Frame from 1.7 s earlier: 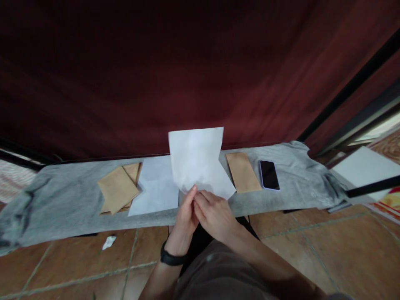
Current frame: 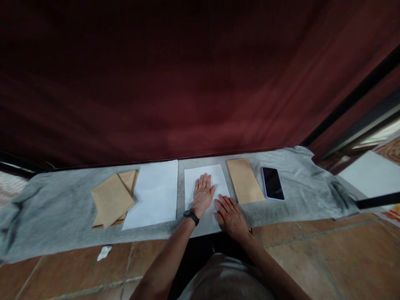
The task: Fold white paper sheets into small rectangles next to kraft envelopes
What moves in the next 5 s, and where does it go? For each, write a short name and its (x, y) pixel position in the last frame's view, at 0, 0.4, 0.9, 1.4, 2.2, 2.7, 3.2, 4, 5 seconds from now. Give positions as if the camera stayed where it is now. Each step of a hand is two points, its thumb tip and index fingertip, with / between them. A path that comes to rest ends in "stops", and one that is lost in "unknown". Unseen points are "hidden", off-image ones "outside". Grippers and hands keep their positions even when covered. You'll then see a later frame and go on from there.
left hand: (214, 187)/(211, 177) (200, 184)/(195, 174) (195, 186)/(194, 175) (202, 180)/(201, 171) (203, 179)/(200, 170) (201, 175)/(198, 167) (205, 204)/(203, 191) (201, 212)/(201, 198) (216, 234)/(217, 216)
right hand: (218, 214)/(215, 202) (212, 196)/(210, 185) (206, 184)/(206, 176) (204, 177)/(205, 170) (209, 185)/(208, 176) (210, 185)/(209, 176) (210, 185)/(209, 176) (206, 208)/(206, 196) (226, 221)/(227, 205)

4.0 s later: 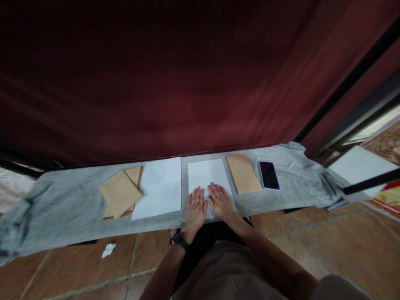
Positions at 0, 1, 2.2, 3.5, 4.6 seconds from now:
left hand: (204, 203)/(203, 191) (218, 221)/(219, 205) (192, 215)/(192, 215) (189, 186)/(188, 187) (189, 181)/(187, 181)
right hand: (209, 199)/(208, 188) (227, 209)/(227, 195) (236, 206)/(232, 205) (226, 181)/(225, 173) (212, 180)/(213, 172)

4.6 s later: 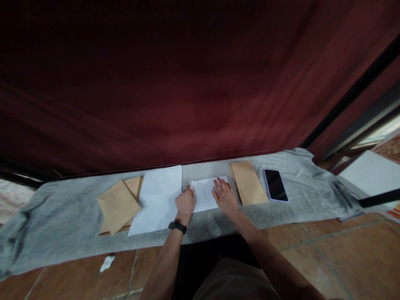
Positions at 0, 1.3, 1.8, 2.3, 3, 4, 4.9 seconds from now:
left hand: (191, 192)/(188, 191) (206, 201)/(204, 189) (209, 198)/(204, 188) (209, 198)/(204, 188) (209, 198)/(204, 187) (203, 195)/(197, 186) (206, 201)/(202, 190)
right hand: (215, 191)/(216, 182) (205, 190)/(202, 184) (220, 182)/(216, 181) (224, 184)/(221, 188) (212, 195)/(210, 186) (214, 195)/(211, 186) (217, 185)/(221, 176)

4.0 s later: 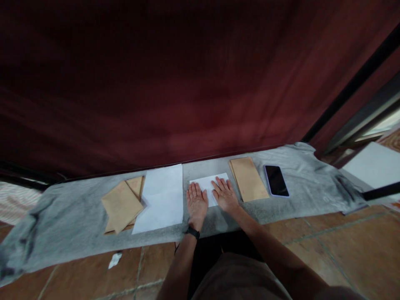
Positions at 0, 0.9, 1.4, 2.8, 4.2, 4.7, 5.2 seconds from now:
left hand: (204, 192)/(198, 184) (208, 198)/(202, 187) (208, 198)/(203, 187) (214, 198)/(210, 187) (209, 201)/(205, 190) (209, 201)/(204, 190) (216, 213)/(209, 200)
right hand: (215, 192)/(212, 183) (218, 182)/(221, 173) (216, 196)/(217, 184) (222, 196)/(225, 184) (215, 194)/(217, 182) (222, 198)/(227, 186) (223, 198)/(228, 186)

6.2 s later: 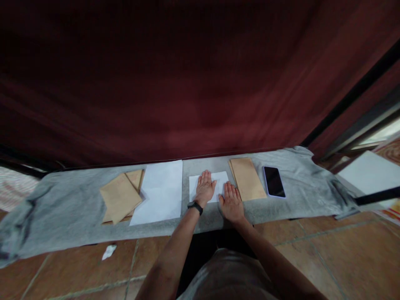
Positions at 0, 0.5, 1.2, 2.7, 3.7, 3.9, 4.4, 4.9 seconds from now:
white paper sheet: (209, 187) (209, 187) (209, 187) (211, 187) (217, 183) (213, 191) (211, 195) (211, 196)
left hand: (214, 183)/(210, 173) (214, 214)/(215, 200) (214, 215)/(215, 201) (198, 198)/(194, 198) (204, 198)/(200, 192) (201, 202)/(194, 189) (197, 206)/(191, 193) (219, 199)/(214, 188)
right hand: (221, 196)/(226, 184) (221, 196)/(226, 184) (215, 185)/(217, 176) (222, 207)/(226, 193) (231, 189)/(220, 182) (226, 200)/(214, 202) (218, 202)/(217, 190) (220, 204)/(216, 191)

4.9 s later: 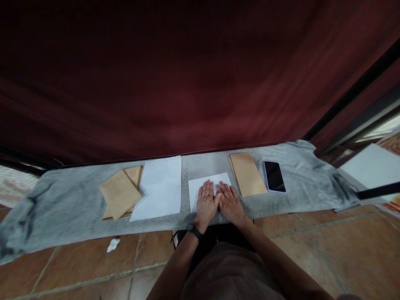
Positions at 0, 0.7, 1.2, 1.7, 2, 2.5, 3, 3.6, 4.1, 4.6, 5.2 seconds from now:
left hand: (219, 195)/(213, 183) (203, 196)/(199, 184) (205, 196)/(198, 184) (205, 196)/(198, 184) (205, 195)/(199, 184) (219, 212)/(213, 197) (204, 213)/(200, 201) (200, 212)/(204, 202) (213, 215)/(213, 201) (222, 218)/(219, 201) (221, 208)/(222, 198)
right hand: (220, 199)/(216, 187) (206, 189)/(207, 179) (217, 185)/(224, 175) (216, 202)/(217, 189) (223, 204)/(227, 190) (223, 204)/(228, 190) (223, 205)/(228, 190) (222, 204)/(226, 190) (211, 200)/(211, 189) (215, 183)/(217, 174) (225, 216)/(223, 202)

